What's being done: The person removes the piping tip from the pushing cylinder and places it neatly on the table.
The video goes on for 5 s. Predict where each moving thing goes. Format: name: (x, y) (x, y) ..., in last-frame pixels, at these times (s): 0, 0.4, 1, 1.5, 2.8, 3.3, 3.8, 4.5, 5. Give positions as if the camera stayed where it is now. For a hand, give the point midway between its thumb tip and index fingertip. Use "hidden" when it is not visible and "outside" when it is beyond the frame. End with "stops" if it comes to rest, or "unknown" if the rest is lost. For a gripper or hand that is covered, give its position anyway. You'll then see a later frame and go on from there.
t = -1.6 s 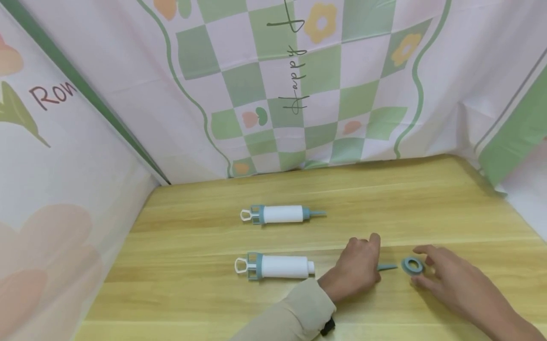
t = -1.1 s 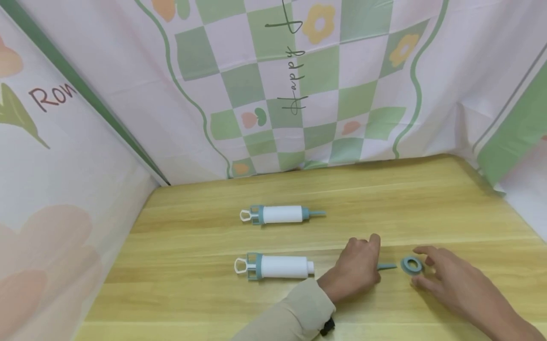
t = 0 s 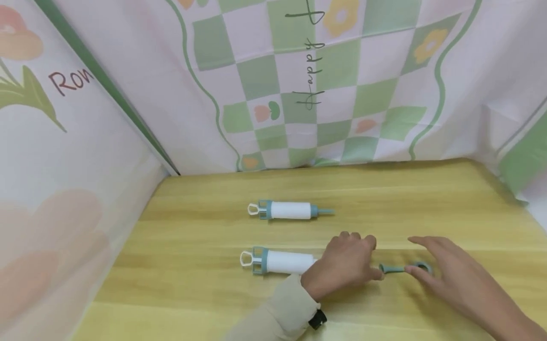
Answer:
left hand: (388, 266) (363, 250) (328, 231) (299, 217) (263, 200) (272, 203) (277, 205) (280, 209) (281, 212)
right hand: (418, 253) (410, 239) (398, 220) (386, 211) (370, 198) (362, 206) (347, 207) (335, 207) (328, 207)

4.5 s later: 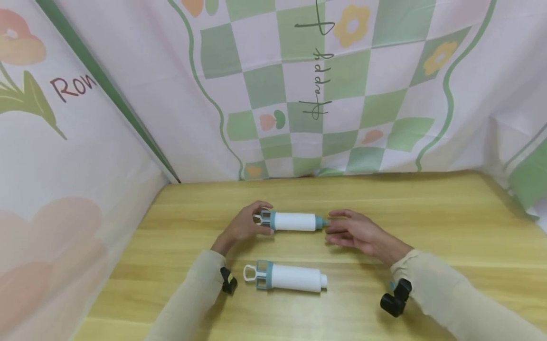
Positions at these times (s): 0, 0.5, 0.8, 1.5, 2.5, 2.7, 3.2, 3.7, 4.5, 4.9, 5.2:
slim white piping cylinder with teal plunger end: (291, 222) (292, 222) (292, 222) (293, 219) (303, 208) (307, 206) (315, 208) (313, 210) (312, 214) stops
long thin teal piping tip: (329, 224) hidden hidden hidden (351, 208) (358, 206) hidden hidden (366, 212) stops
small teal screw collar: (320, 223) (319, 223) (319, 222) (323, 219) (339, 209) (344, 207) (354, 210) (353, 212) (351, 215) stops
left hand: (284, 219) (285, 222) (285, 222) (286, 219) (294, 207) (298, 206) (304, 207) (304, 209) (303, 213) (302, 213) (299, 213)
right hand: (341, 217) (334, 218) (333, 219) (337, 215) (352, 203) (358, 201) (365, 200) (363, 205) (363, 209) (363, 211) (365, 204)

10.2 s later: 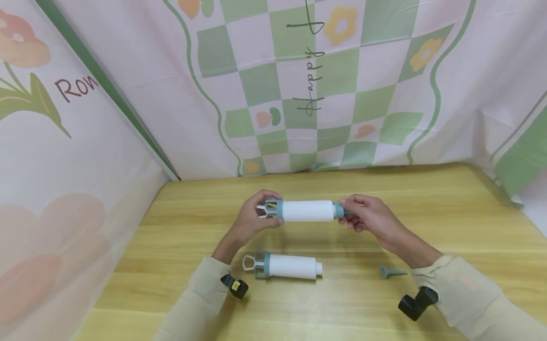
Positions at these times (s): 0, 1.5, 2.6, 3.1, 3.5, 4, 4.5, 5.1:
slim white piping cylinder with teal plunger end: (302, 211) (296, 208) (292, 210) (291, 210) (290, 210) (285, 215) stops
small teal screw collar: (339, 211) (349, 207) (348, 212) (347, 213) (347, 215) stops
left hand: (293, 210) (285, 212) (282, 217) (281, 216) (281, 215) (277, 209) (279, 206) (302, 213)
right hand: (351, 206) (362, 205) (362, 209) (361, 210) (361, 211) (361, 212) stops

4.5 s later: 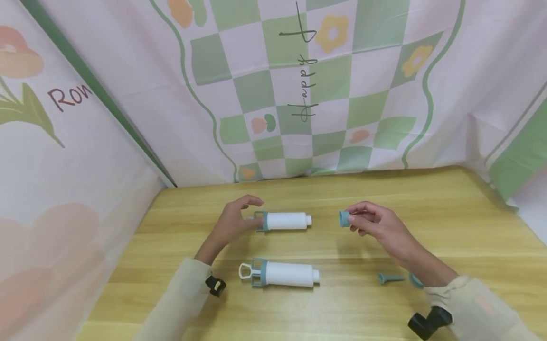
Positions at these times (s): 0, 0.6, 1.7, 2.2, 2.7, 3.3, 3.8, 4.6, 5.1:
long thin teal piping tip: hidden hidden hidden hidden hidden (344, 229) (342, 229) (333, 231) (331, 228)
small teal screw collar: (344, 219) (344, 223) hidden (337, 230) (337, 230) (332, 227) (329, 228) (330, 230) (326, 227)
left hand: (275, 212) (297, 218) (342, 230) (345, 233) (346, 233) (341, 230) (340, 230) stops

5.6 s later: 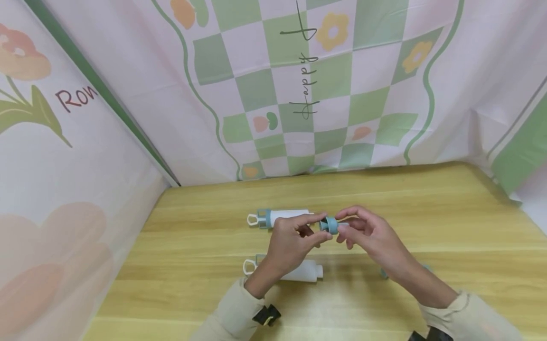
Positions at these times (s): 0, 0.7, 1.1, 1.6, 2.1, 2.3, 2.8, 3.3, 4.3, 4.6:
long thin teal piping tip: (335, 224) (332, 226) (330, 224) (329, 216) (331, 210) (335, 207) (353, 196) (362, 199) (364, 213) (366, 214)
small teal screw collar: (332, 225) (338, 227) (341, 224) (350, 219) (382, 206) (390, 204) (395, 201) (398, 202) (390, 211) (390, 212)
left hand: (341, 226) (342, 227) (340, 224) (334, 220) (335, 215) (338, 211) (358, 201) (365, 204) (368, 215) (372, 217)
right hand: (349, 221) (352, 222) (356, 220) (366, 215) (394, 205) (403, 202) (408, 199) (409, 200) (400, 210) (399, 211)

